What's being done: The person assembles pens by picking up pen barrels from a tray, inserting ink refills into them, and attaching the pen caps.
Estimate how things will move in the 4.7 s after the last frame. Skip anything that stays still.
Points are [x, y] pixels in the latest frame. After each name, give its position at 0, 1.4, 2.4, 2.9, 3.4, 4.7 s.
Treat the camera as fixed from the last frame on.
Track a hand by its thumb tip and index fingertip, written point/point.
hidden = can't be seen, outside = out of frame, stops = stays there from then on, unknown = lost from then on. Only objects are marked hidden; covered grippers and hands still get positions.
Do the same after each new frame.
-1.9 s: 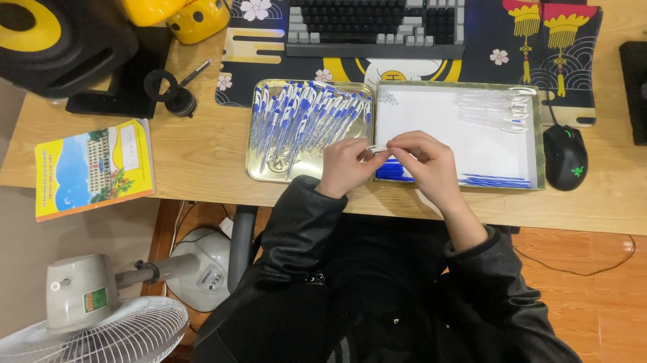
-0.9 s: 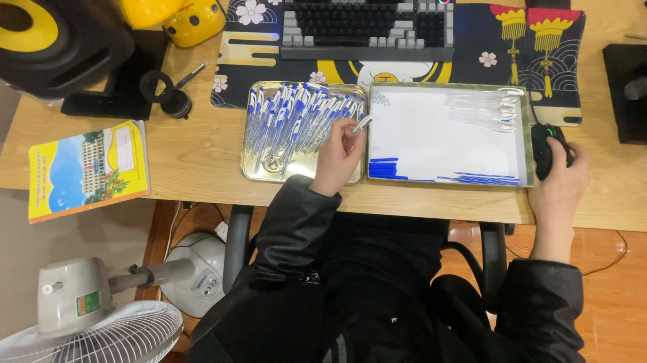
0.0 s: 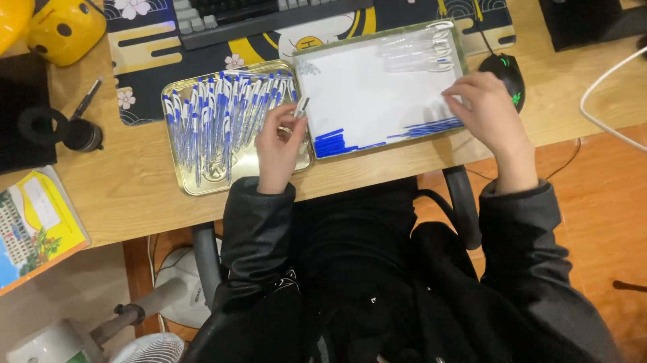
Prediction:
clear pen barrel with white clip: [299, 110] [296, 120] [298, 126] [295, 128] [290, 130] [300, 128]
blue pen cap piece: hidden hidden hidden hidden [323, 128] [334, 118]
left hand: [305, 119]/[296, 107] [304, 126]/[300, 112] [309, 129]/[306, 114] [305, 130]/[302, 115] [306, 131]/[300, 114] [306, 131]/[304, 120]
right hand: [445, 100]/[445, 95] [347, 95]/[341, 95] [330, 139]/[333, 129] [329, 134]/[332, 123] [318, 134]/[311, 122] [325, 127]/[319, 119]

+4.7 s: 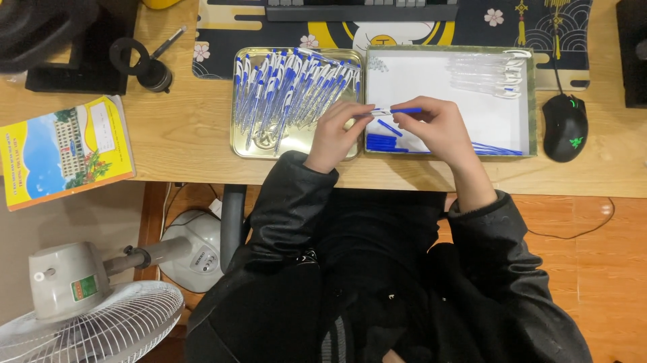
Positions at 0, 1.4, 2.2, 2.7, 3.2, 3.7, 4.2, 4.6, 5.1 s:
clear pen barrel with white clip: [368, 114] [360, 105] [358, 110] [363, 109] [362, 107] [346, 121] [346, 116] [338, 116] [346, 110]
black computer mouse: [564, 127] [564, 127] [564, 127] [564, 127] [561, 117] [563, 120] [568, 115] [570, 111] [570, 106]
blue pen cap piece: [405, 111] [375, 99] [379, 105] [381, 104] [381, 101] [359, 120] [361, 115] [359, 111] [358, 106]
left hand: [372, 118]/[375, 107] [366, 113]/[359, 101] [369, 116]/[362, 95] [367, 116]/[363, 103] [364, 112]/[363, 101] [371, 118]/[346, 129] [373, 123]/[349, 127] [350, 115]/[346, 117] [362, 112]/[354, 105]
right hand: [395, 117]/[391, 109] [411, 122]/[402, 102] [399, 126]/[391, 103] [404, 123]/[396, 100] [565, 109]/[561, 99] [551, 128]/[583, 100] [549, 120]/[575, 97] [553, 116]/[577, 92] [552, 112]/[576, 90]

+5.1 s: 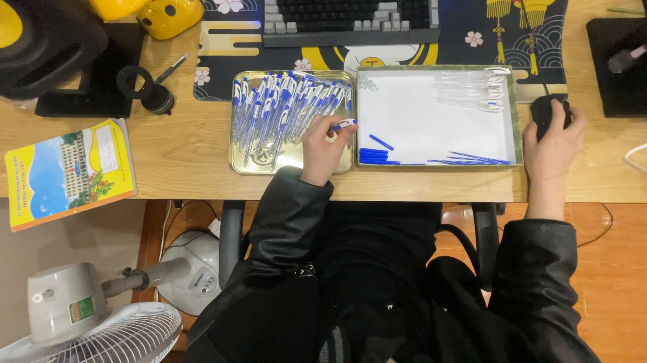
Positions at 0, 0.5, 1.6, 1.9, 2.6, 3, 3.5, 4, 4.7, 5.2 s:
clear pen barrel with white clip: [339, 126] [334, 132] [335, 130] [334, 132] [336, 127] [338, 129] [333, 133] [336, 128] [333, 129] [330, 111]
black computer mouse: [550, 118] [552, 118] [578, 141] [576, 141] [577, 140] [576, 141] [575, 140] [536, 121] [537, 125] [545, 138]
left hand: [354, 128]/[346, 122] [348, 132]/[345, 125] [352, 130]/[338, 140] [349, 131]/[342, 133] [351, 127]/[345, 129] [354, 133]/[344, 133] [348, 131]/[347, 131] [352, 131]/[346, 125] [348, 128]/[344, 126] [334, 117]/[325, 96]
right hand: [535, 124]/[554, 103] [537, 124]/[557, 103] [559, 147]/[582, 129] [558, 146]/[582, 129] [560, 146]/[584, 128] [559, 146]/[583, 127] [559, 146]/[583, 128] [525, 128]/[538, 103] [530, 132]/[549, 106] [536, 145]/[553, 123]

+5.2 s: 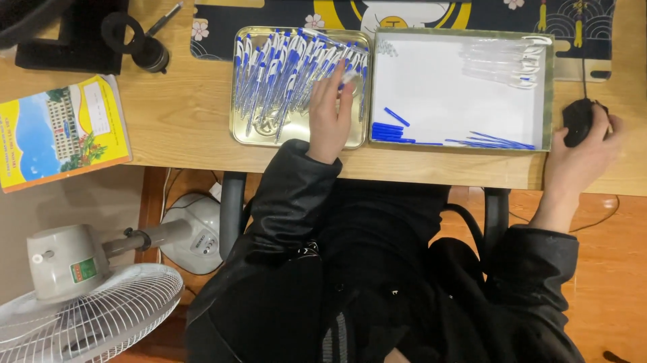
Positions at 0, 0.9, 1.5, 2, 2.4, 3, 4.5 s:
clear pen barrel with white clip: [346, 81] [367, 73] stops
clear pen barrel with white clip: hidden hidden [395, 96] [359, 64] [367, 73] [377, 79] [372, 85]
left hand: [350, 87]/[342, 61] [350, 85]/[361, 74] [393, 104]/[393, 79] [351, 85]/[354, 73] [357, 89]/[361, 76] [364, 91]/[369, 80] [365, 94]/[369, 84]
right hand: [570, 130]/[596, 106] [506, 81]/[510, 81] [404, 100]/[399, 93] [409, 53]/[402, 54] [419, 50]/[411, 49] [412, 61]/[407, 59] [455, 72]/[450, 72]

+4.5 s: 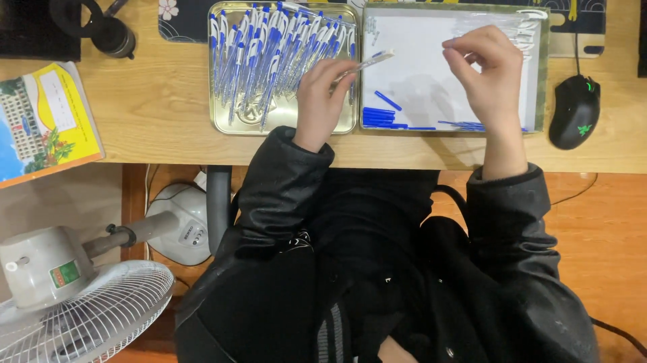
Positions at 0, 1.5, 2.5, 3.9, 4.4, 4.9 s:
blue pen cap piece: [388, 100] [423, 73] [412, 76] [440, 74] [398, 104] [367, 96]
clear pen barrel with white clip: [360, 66] [364, 68] [372, 80] [388, 91] [358, 102] [326, 102]
thin blue ink refill: [358, 67] [360, 70] [368, 81] [381, 93] hidden hidden
left hand: [353, 75]/[356, 64] [355, 78]/[359, 67] [362, 85]/[366, 77] [375, 104]/[366, 81] [362, 99]/[366, 93] [343, 95]/[343, 93]
right hand: [449, 49]/[444, 49] [422, 77]/[415, 70] [428, 76]/[418, 71] [452, 75]/[450, 60] [418, 112]/[416, 90] [432, 111]/[421, 88]

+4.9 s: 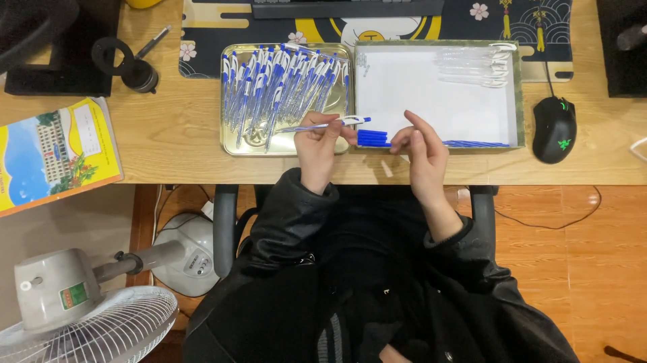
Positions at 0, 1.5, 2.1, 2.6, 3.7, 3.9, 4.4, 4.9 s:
blue pen cap piece: [360, 120] [391, 147] [386, 148] [396, 141] hidden hidden hidden hidden
clear pen barrel with white clip: [323, 125] [350, 144] [356, 151] [365, 146] hidden hidden hidden hidden
clear pen barrel with white clip: hidden hidden hidden hidden [403, 83] [331, 38] [328, 57] [342, 74]
left hand: [338, 119]/[339, 118] [358, 134]/[368, 119] [351, 133]/[370, 157] [346, 145]/[361, 148] [390, 108]/[389, 63] [340, 67]/[336, 42] [348, 78]/[352, 67] [348, 82]/[331, 65]
right hand: [417, 131]/[406, 112] [453, 141]/[464, 93] [378, 150]/[373, 139] [384, 151]/[390, 131] [401, 88]/[412, 75] [379, 81]/[374, 71] [393, 80]/[390, 81] [406, 77]/[404, 78]

